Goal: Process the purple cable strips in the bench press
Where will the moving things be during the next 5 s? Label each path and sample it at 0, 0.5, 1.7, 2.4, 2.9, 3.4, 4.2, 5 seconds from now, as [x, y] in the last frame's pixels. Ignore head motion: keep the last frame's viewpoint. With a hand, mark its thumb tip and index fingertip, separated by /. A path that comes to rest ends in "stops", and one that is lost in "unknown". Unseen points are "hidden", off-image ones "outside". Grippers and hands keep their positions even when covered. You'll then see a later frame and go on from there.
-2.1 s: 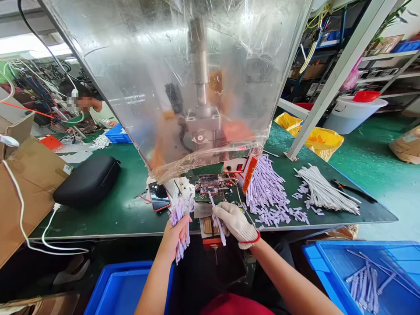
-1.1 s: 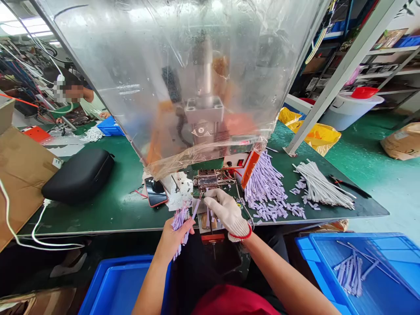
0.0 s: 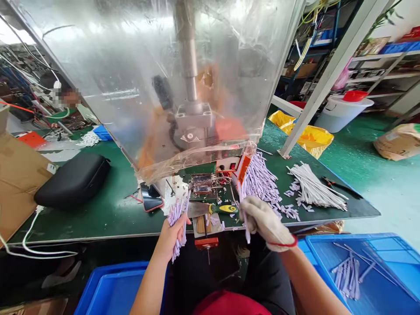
bundle of purple cable strips: [177, 226] [170, 233] [168, 237] [187, 219] [172, 233] [171, 234] [184, 228] [181, 220]
purple cable strip: [186, 213] [179, 222] [186, 229] hidden hidden hidden hidden hidden
purple cable strip: [244, 214] [203, 211] [204, 211] [196, 213] [181, 224] [180, 224] [202, 221] hidden
purple cable strip: hidden hidden hidden [259, 198] [203, 213] [202, 211] [203, 207] [190, 212]
left hand: [187, 212]/[189, 223] [180, 219]/[182, 230] [186, 230]/[183, 240] [198, 210]/[198, 219] [183, 220]/[185, 229] [183, 221]/[182, 233] [194, 227]/[189, 239] [192, 208]/[192, 216]
right hand: [240, 201]/[241, 210] [201, 199]/[205, 208] [266, 180]/[260, 186] [256, 191]/[256, 195] [202, 205]/[206, 213] [201, 202]/[205, 210] [227, 192]/[226, 202] [250, 194]/[249, 203]

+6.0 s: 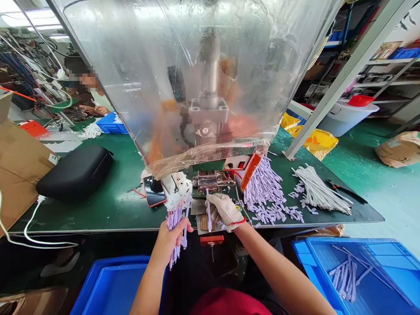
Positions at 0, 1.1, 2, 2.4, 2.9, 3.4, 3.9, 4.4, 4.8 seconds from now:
bundle of purple cable strips: [175, 230] [199, 213] [175, 227] [175, 229] [185, 224] [183, 225] [201, 212] [174, 223] [178, 227]
purple cable strip: [209, 210] [210, 208] [185, 217] [186, 217] [198, 214] hidden hidden hidden hidden
purple cable strip: hidden hidden [209, 208] [208, 209] [208, 208] [208, 208] [209, 214] [183, 220] [187, 220]
purple cable strip: hidden hidden hidden hidden hidden hidden hidden [276, 177] [216, 212]
left hand: [187, 217]/[189, 226] [210, 204]/[207, 206] [186, 214]/[185, 223] [188, 215]/[188, 227] [199, 218]/[197, 222] [201, 219]/[199, 223] [212, 204]/[209, 209] [185, 211]/[187, 219] [189, 215]/[191, 223]
right hand: [206, 195]/[207, 205] [263, 176]/[263, 180] [205, 196]/[204, 208] [204, 195]/[203, 206] [213, 193]/[212, 201] [262, 179]/[258, 183] [256, 179]/[256, 183] [270, 182]/[268, 188] [213, 201]/[218, 211]

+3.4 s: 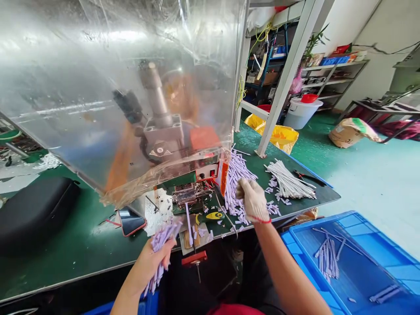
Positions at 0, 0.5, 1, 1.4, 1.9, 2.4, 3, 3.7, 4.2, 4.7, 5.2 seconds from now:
bundle of purple cable strips: [159, 250] [182, 229] [151, 251] [155, 253] [153, 254] [160, 254] [161, 248] [166, 242] [152, 256] [157, 255] [175, 246]
purple cable strip: [188, 223] [190, 229] [161, 244] [165, 243] [163, 244] [173, 231] hidden hidden hidden hidden hidden
purple cable strip: hidden hidden [245, 178] [197, 225] [195, 221] [193, 224] [193, 222] [176, 230] [164, 246] [172, 234] hidden
purple cable strip: hidden hidden hidden hidden hidden hidden hidden [211, 231] [196, 221] [194, 224] [192, 220]
left hand: [178, 238]/[178, 243] [191, 217]/[190, 224] [162, 234]/[166, 241] [166, 237]/[171, 244] [164, 237]/[168, 246] [173, 239]/[175, 250] [176, 238]/[170, 253] [178, 227]/[179, 237] [165, 241]/[168, 250] [172, 241]/[172, 254] [183, 244]/[176, 262]
right hand: [234, 182]/[232, 187] [233, 182]/[234, 185] [240, 184]/[241, 190] [192, 215]/[198, 224] [192, 210]/[198, 219] [188, 212]/[194, 218] [239, 185]/[242, 187] [206, 215]/[211, 224] [190, 211]/[194, 216] [190, 209]/[197, 214] [218, 196]/[220, 203]

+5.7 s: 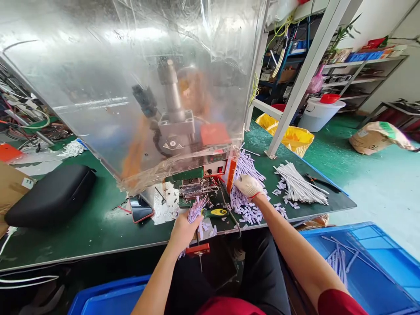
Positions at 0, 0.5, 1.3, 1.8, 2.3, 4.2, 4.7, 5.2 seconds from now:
bundle of purple cable strips: [194, 217] [162, 238] [156, 248] [170, 240] [193, 218] outside outside outside
purple cable strip: [200, 222] [175, 225] [168, 237] [186, 227] hidden hidden hidden hidden
purple cable strip: hidden [214, 228] [199, 218] [196, 217] hidden hidden hidden hidden
left hand: [201, 215]/[199, 221] [176, 226]/[177, 236] [171, 236]/[172, 248] [184, 239]/[177, 255] [201, 219]/[198, 219] outside unknown
right hand: [237, 181]/[239, 184] [210, 209]/[214, 217] [196, 202]/[201, 206] [191, 210]/[197, 220] [233, 203]/[234, 210] [203, 284]/[208, 286] unknown

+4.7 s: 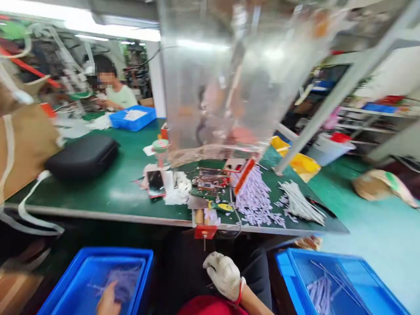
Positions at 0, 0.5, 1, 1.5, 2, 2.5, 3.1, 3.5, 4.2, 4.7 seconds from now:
bundle of purple cable strips: [105, 292] [134, 266] stops
purple cable strip: hidden hidden [267, 183] [213, 207] [211, 203] [212, 206] [213, 205] [214, 203] [189, 210] [190, 214]
purple cable strip: hidden hidden hidden hidden hidden hidden hidden [258, 181] [214, 205] [212, 205]

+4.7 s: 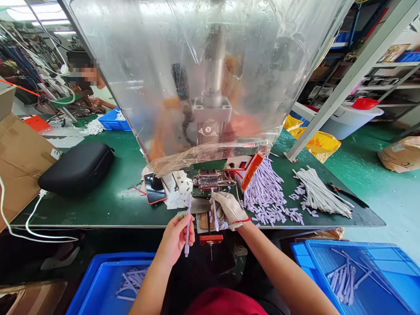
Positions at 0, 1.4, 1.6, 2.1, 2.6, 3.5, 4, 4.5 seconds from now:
purple cable strip: [188, 226] [202, 202] [194, 212] [172, 221] [181, 222] [199, 205] [198, 205] [165, 220]
purple cable strip: [215, 210] [209, 207] [202, 211] [183, 229] [196, 222] [202, 202] [200, 202] [166, 221]
purple cable strip: hidden [269, 176] [262, 228] [215, 208] [217, 209] [217, 207] [206, 210] [178, 231]
purple cable strip: hidden hidden hidden hidden hidden hidden [282, 220] [214, 209]
left hand: [192, 214]/[193, 220] [214, 200]/[211, 208] [205, 204]/[201, 217] [186, 217]/[184, 231] [195, 221]/[192, 231] [210, 205]/[209, 208] [210, 205]/[207, 215] [180, 220]/[179, 233]
right hand: [212, 192]/[213, 201] [267, 172]/[266, 170] [254, 198]/[249, 203] [211, 193]/[211, 204] [217, 188]/[219, 198] [255, 171]/[258, 174] [267, 194]/[267, 203] [212, 199]/[217, 208]

